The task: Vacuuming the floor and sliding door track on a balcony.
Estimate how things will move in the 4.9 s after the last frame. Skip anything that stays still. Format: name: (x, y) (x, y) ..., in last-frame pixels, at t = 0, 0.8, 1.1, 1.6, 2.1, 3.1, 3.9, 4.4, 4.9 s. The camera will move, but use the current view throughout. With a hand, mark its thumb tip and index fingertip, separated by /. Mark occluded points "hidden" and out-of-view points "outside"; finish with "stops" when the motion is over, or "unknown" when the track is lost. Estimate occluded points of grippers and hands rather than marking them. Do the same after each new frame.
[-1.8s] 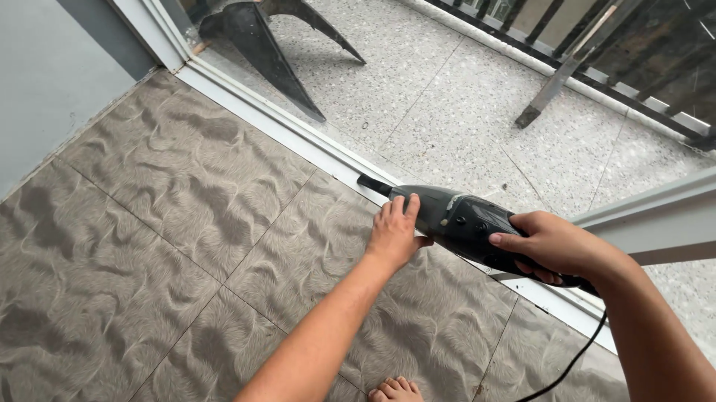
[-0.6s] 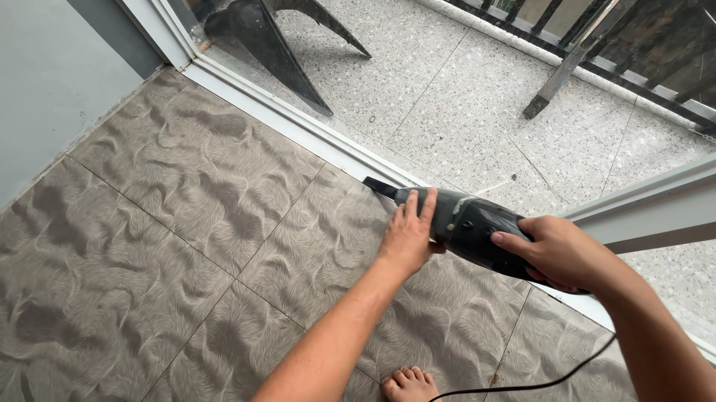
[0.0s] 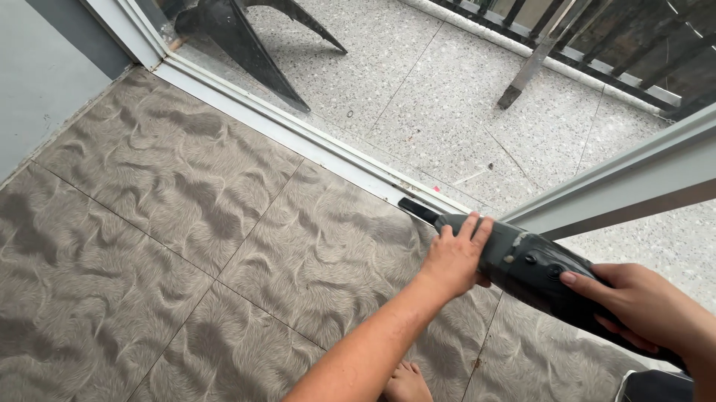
black corded handheld vacuum cleaner: (528, 268) (519, 265) (597, 304) (595, 325) (518, 298) (317, 262) (367, 198) (402, 218) (422, 209)
left hand: (487, 282)/(488, 215) (476, 282)/(479, 217) (553, 322)/(543, 246) (551, 339)/(548, 261) (479, 311)/(484, 241) (310, 294)/(311, 304) (364, 174)/(329, 183) (414, 187)/(367, 199) (444, 183)/(396, 184)
right hand: (562, 276)/(580, 302) (554, 280)/(570, 300) (638, 319)/(659, 339) (629, 346)/(667, 374) (554, 321)/(579, 351) (331, 288)/(328, 306) (390, 235)/(414, 176) (427, 255)/(446, 191) (429, 247)/(468, 192)

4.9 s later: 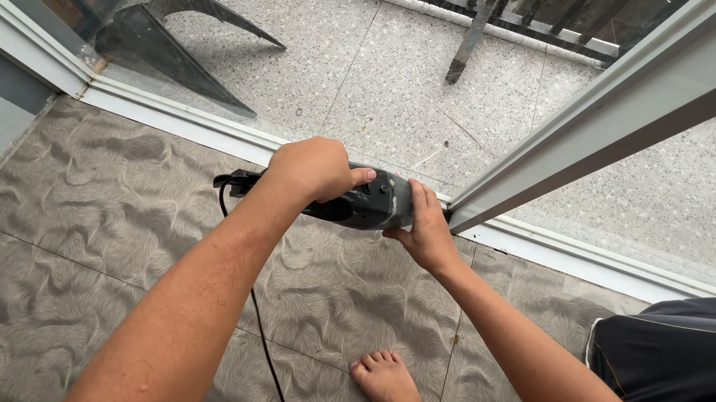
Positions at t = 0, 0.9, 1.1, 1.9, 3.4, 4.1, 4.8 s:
black corded handheld vacuum cleaner: (365, 201) (375, 197) (363, 205) (298, 275) (222, 260) (109, 337) (71, 358)
left hand: (373, 174)/(331, 182) (394, 175)/(353, 166) (378, 176)/(325, 193) (288, 273)/(285, 303) (178, 274)/(184, 274) (74, 362)/(66, 354) outside
right hand: (383, 234)/(409, 177) (386, 231)/(426, 183) (382, 243)/(411, 185) (331, 278)/(327, 218) (242, 266)/(263, 280) (93, 327)/(147, 310) (28, 345)/(85, 303)

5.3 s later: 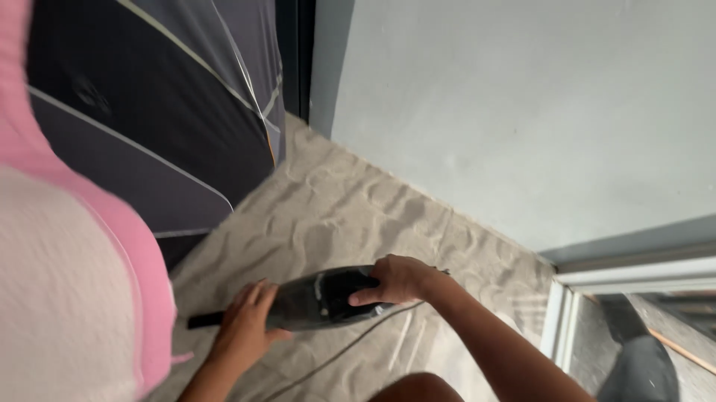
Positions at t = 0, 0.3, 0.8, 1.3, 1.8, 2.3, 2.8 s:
black corded handheld vacuum cleaner: (336, 297) (341, 254) (247, 253) outside outside outside outside
left hand: (287, 329)/(272, 279) (300, 297)/(283, 248) (234, 328)/(196, 291) outside outside outside outside
right hand: (350, 301)/(373, 294) (350, 251)/(384, 241) (249, 238)/(292, 216) (99, 392)/(123, 329) outside outside outside

